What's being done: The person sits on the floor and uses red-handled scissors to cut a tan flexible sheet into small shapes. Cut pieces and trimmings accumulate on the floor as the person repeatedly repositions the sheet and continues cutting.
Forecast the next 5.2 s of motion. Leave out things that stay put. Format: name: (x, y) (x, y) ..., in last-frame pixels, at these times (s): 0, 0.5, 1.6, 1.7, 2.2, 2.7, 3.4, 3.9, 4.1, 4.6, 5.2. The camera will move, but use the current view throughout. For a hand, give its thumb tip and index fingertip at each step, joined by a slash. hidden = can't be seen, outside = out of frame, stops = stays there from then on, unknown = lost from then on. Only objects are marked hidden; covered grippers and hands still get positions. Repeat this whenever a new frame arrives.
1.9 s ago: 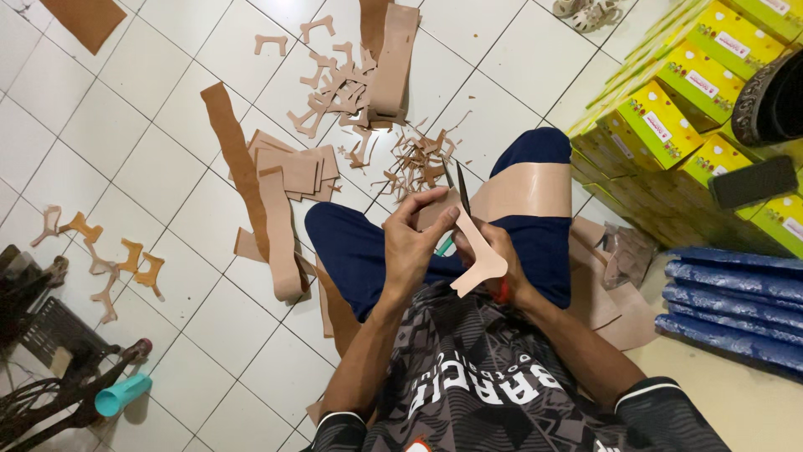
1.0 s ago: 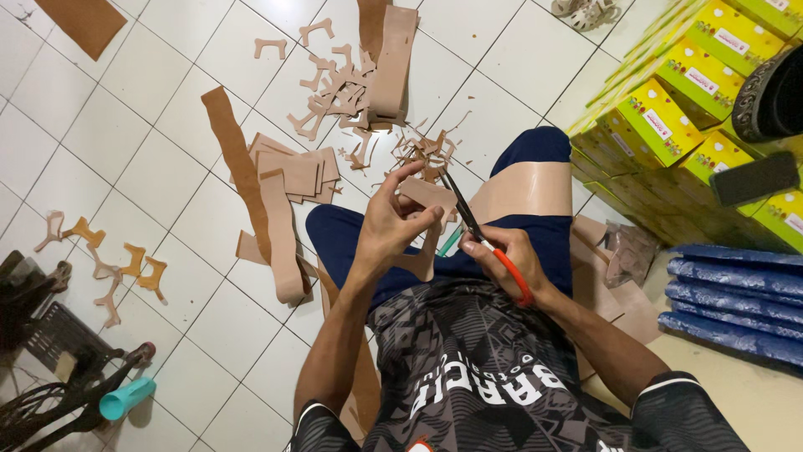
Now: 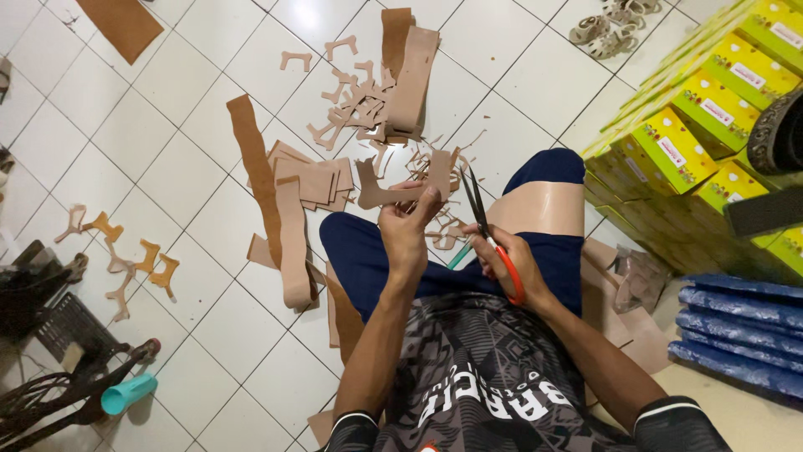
red-handled scissors: (491, 239) (486, 238) (489, 236) (490, 235) (502, 249) (503, 273) (515, 279) (481, 275) (467, 275) (465, 280) (463, 261)
tan U-shaped cutout: (404, 195) (416, 207) (432, 223) (433, 223) (382, 231) hidden hidden hidden hidden hidden hidden
wide tan sheet strip: (533, 208) (533, 208) (533, 208) (533, 208) (533, 208) (533, 208) (527, 199) (484, 192) (477, 190) (487, 205) (493, 200)
left hand: (430, 193)/(423, 186) (444, 201)/(442, 193) (458, 209)/(457, 194) (458, 210)/(458, 193) (409, 206)/(400, 190) (428, 181)/(431, 181) (466, 198)/(468, 195) (403, 171)/(417, 163) (377, 165)/(381, 161) (400, 207)/(398, 188) (429, 224)/(418, 201)
right hand: (475, 236)/(463, 233) (465, 241)/(456, 229) (476, 240)/(472, 254) (478, 239)/(473, 254) (491, 245)/(483, 260) (492, 276)/(485, 287) (503, 281)/(495, 291) (467, 277)/(470, 292) (452, 279)/(455, 288) (455, 280)/(456, 291) (453, 257)/(449, 275)

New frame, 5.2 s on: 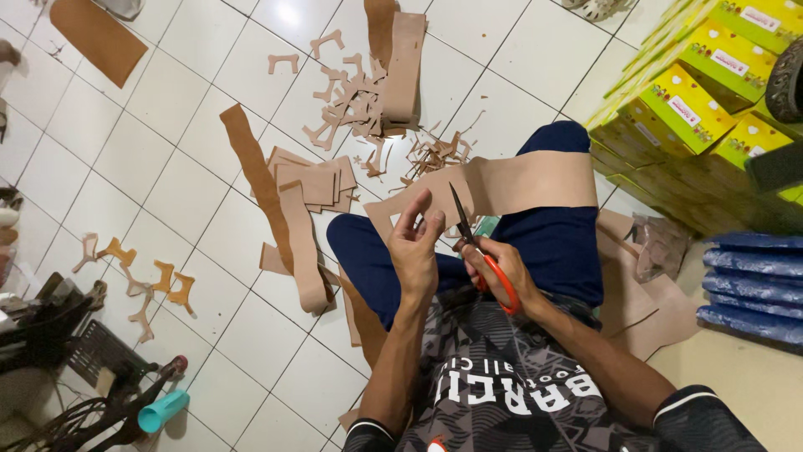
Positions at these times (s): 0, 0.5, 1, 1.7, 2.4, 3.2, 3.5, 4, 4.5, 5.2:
red-handled scissors: (477, 250) (487, 252) (535, 237) (553, 253) (534, 261) (500, 268) (507, 267) (509, 262) (501, 263) (481, 248)
wide tan sheet strip: (502, 185) (518, 183) (570, 181) (514, 183) stops
tan U-shaped cutout: hidden hidden hidden (484, 192) (467, 186) (462, 181) (482, 175) (479, 177) (466, 184) (452, 195)
left hand: (438, 216)/(424, 194) (458, 232)/(446, 210) (503, 249)/(504, 227) (508, 214)/(501, 204) (496, 205)/(491, 196) (458, 210)/(446, 182) (471, 209)/(462, 179) (472, 206)/(463, 178) (452, 200)/(452, 183) (436, 220)/(434, 209)
right hand: (466, 247)/(463, 265) (475, 249)/(475, 272) (510, 239)/(514, 233) (548, 253)/(532, 254) (521, 257)/(522, 283) (488, 268)/(482, 264) (493, 268)/(486, 263) (495, 263)/(486, 261) (489, 267)/(489, 273) (470, 257)/(462, 266)

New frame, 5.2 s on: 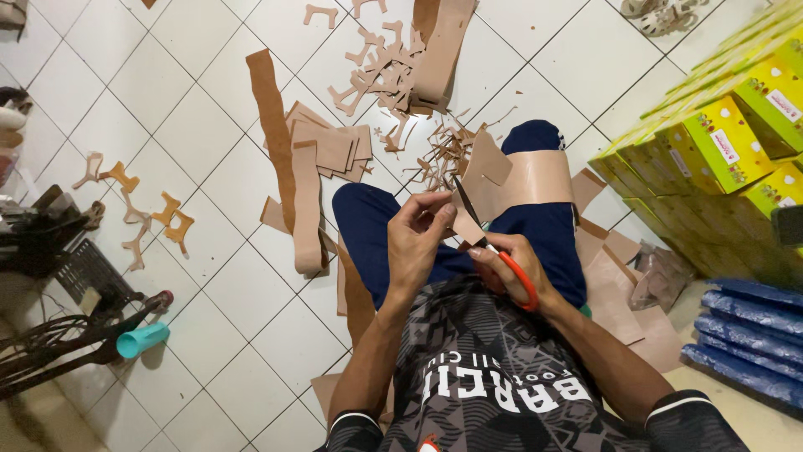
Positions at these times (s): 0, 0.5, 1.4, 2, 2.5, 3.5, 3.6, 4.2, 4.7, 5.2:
red-handled scissors: (488, 244) (495, 235) (500, 233) (496, 225) (497, 226) (511, 227) (511, 228) (504, 222) (500, 220) (504, 227)
tan U-shaped cutout: (472, 185) (471, 172) (472, 175) (467, 166) (473, 180) (496, 218) (498, 220) (514, 196) (519, 191) (441, 223)
left hand: (450, 206)/(450, 195) (457, 197)/(448, 190) (469, 204)/(464, 175) (462, 183)/(452, 148) (470, 194)/(458, 153) (467, 186)/(469, 162) (468, 187)/(471, 164) (466, 189)/(462, 171) (471, 192)/(467, 175) (446, 178)/(439, 172)
right hand: (476, 251)/(465, 257) (485, 244)/(473, 249) (487, 239)/(476, 245) (482, 234)/(482, 237) (486, 232)/(483, 244) (487, 230)/(473, 222) (488, 230)/(471, 220) (494, 227)/(476, 235) (489, 222)/(490, 247) (491, 232)/(484, 225)

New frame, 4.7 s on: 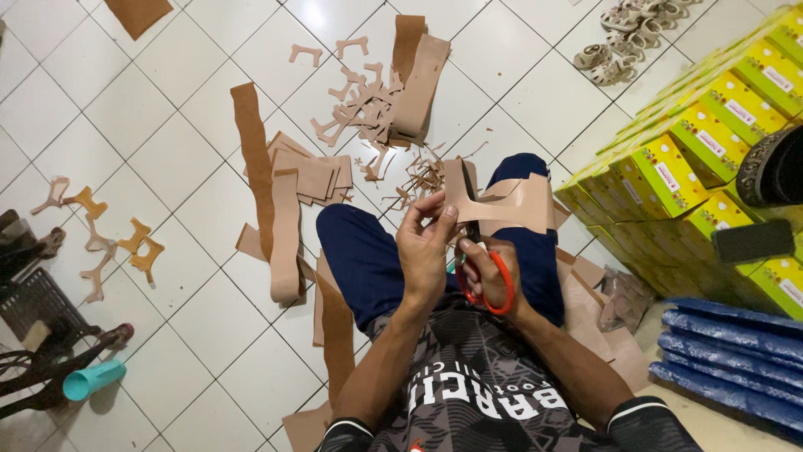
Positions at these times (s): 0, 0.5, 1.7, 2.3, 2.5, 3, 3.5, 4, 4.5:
red-handled scissors: (477, 240) (481, 246) (516, 223) (482, 245) (485, 247) (494, 254) (480, 251) (487, 256) (484, 260)
tan U-shaped cutout: (493, 211) (422, 241) (412, 246) (402, 253) (411, 256) (420, 248) (421, 242) (415, 238) (419, 243)
left hand: (450, 212)/(446, 197) (426, 198)/(420, 194) (414, 210)/(409, 207) (406, 222)/(404, 216) (418, 223)/(417, 218) (434, 218)/(432, 216) (435, 217)/(432, 214) (430, 216)/(428, 212) (441, 219)/(441, 215)
right hand: (466, 241)/(468, 265) (469, 250)/(462, 245) (502, 226)/(502, 239) (469, 250)/(471, 263) (475, 255)/(473, 263) (484, 258)/(477, 266) (472, 256)/(456, 253) (479, 261)/(464, 256) (472, 266)/(458, 259)

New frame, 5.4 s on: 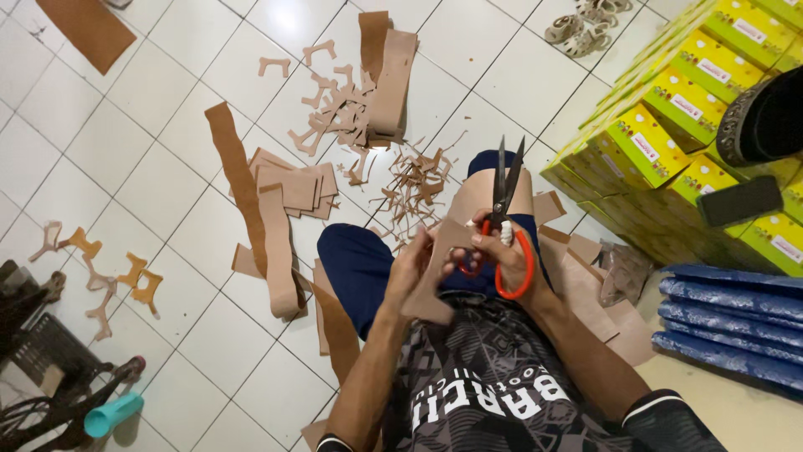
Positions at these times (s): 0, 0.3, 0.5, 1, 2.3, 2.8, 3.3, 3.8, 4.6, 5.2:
red-handled scissors: (502, 223) (492, 239) (480, 252) (479, 258) (482, 251) (484, 253) (482, 259) stops
tan U-shaped cutout: (435, 266) (416, 238) (392, 203) (392, 214) (431, 241) (424, 235) (415, 221) (416, 200) (442, 206) (446, 217)
left hand: (425, 230)/(452, 231) (449, 221)/(443, 214) (429, 207)/(407, 175) (436, 216)/(416, 181) (451, 230)/(444, 220) (451, 235)/(439, 213) (453, 233)/(445, 218) (443, 234)/(425, 205) (446, 233)/(439, 210) (443, 223)/(429, 195)
right hand: (476, 236)/(475, 223) (472, 246)/(475, 235) (477, 258)/(466, 260) (468, 264)/(460, 261) (470, 259)/(470, 272) (475, 260)/(473, 269) (469, 267)/(459, 255) (467, 268)/(461, 271) (470, 268)/(458, 265) (471, 271)/(464, 275)

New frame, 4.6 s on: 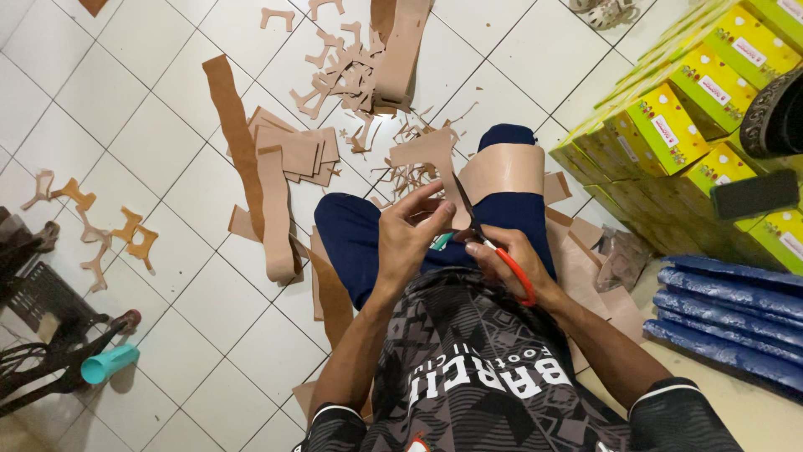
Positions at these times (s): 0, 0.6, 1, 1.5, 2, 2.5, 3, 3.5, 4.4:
red-handled scissors: (484, 239) (483, 240) (487, 237) (483, 229) (480, 224) (482, 233) (480, 233) (466, 221) (473, 232)
tan U-shaped cutout: (447, 178) (451, 190) (460, 201) (472, 225) (474, 226) (458, 232) (437, 214) (416, 218) (411, 211)
left hand: (449, 207)/(443, 183) (446, 197)/(435, 167) (461, 205)/(448, 174) (453, 207)/(446, 188) (456, 207)/(450, 188) (451, 212)/(430, 172) (444, 217)/(428, 183) (435, 205)/(398, 167) (434, 201)/(433, 183)
right hand: (471, 245)/(458, 241) (472, 248)/(463, 252) (474, 245)/(476, 261) (467, 239)/(454, 231) (465, 236)/(456, 236) (470, 239)/(465, 240) (469, 238)/(464, 249) (454, 222)/(442, 220) (460, 240)/(456, 248)

